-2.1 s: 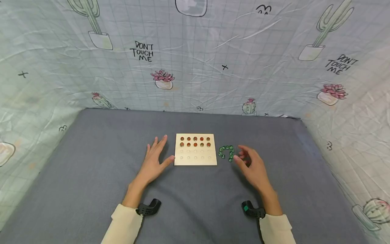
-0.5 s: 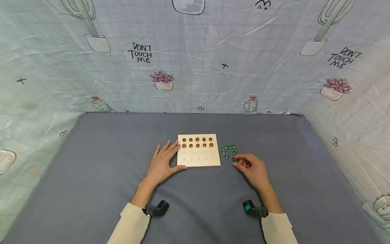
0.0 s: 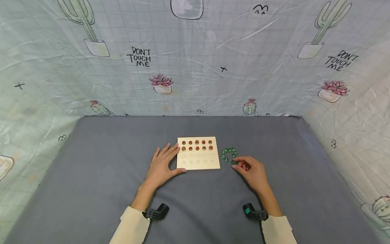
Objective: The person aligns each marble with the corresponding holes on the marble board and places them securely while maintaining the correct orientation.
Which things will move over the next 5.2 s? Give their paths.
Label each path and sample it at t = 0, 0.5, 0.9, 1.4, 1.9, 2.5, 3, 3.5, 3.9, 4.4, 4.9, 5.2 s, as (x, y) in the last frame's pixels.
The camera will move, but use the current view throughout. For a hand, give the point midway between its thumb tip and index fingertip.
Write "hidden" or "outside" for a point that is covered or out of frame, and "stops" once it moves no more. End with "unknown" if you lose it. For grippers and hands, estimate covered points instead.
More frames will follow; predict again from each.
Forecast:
green glass marble: (233, 162) (233, 163) (232, 163) (233, 164) (234, 162) (227, 155) (207, 148) (193, 149) (184, 154) stops
right hand: (233, 165) (232, 165) (230, 164) (231, 166) (232, 163) (226, 156) (205, 149) (190, 149) (182, 155) stops

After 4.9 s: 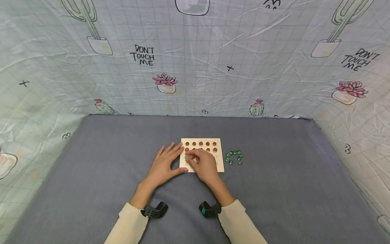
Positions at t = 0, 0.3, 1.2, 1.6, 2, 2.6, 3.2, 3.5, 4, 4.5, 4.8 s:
right hand: (185, 157) (184, 157) (184, 157) (184, 157) (184, 157) (186, 156) (214, 153) (227, 160) (232, 162) stops

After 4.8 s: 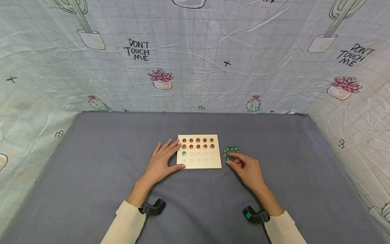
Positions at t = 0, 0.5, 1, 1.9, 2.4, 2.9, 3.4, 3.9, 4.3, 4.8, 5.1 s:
green glass marble: (228, 159) (228, 160) (228, 162) (228, 163) (228, 163) (228, 162) (228, 162) (229, 159) (210, 152) (195, 153) (193, 154)
right hand: (227, 159) (226, 162) (226, 164) (226, 165) (226, 164) (226, 164) (226, 164) (227, 161) (209, 154) (192, 154) (191, 155)

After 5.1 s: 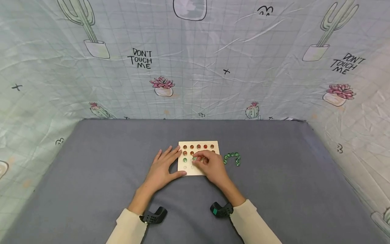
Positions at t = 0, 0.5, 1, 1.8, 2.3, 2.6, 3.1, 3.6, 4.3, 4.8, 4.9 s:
right hand: (192, 160) (190, 160) (190, 160) (190, 160) (192, 159) (199, 156) (217, 152) (224, 154) (238, 160) stops

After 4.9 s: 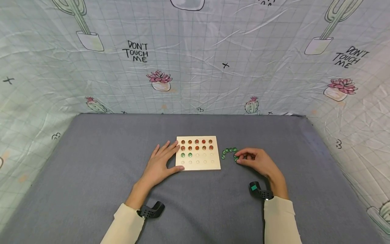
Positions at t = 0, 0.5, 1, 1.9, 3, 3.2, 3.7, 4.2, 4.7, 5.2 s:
green glass marble: (236, 159) (236, 159) (236, 159) (236, 160) (236, 160) (236, 160) (233, 158) (224, 156) (216, 154) (208, 154)
right hand: (236, 159) (236, 160) (236, 160) (235, 161) (235, 161) (235, 161) (232, 159) (223, 156) (214, 156) (206, 155)

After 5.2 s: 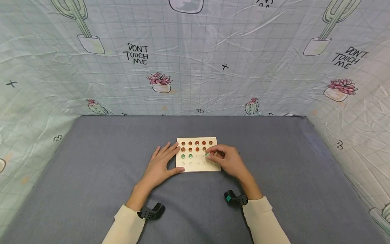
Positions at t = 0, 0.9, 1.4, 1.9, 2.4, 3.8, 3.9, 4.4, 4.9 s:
green glass marble: (208, 155) (199, 156) stops
right hand: (206, 155) (196, 157) (196, 158) (196, 158) (196, 157) (196, 157) (196, 157) (205, 151) (223, 148)

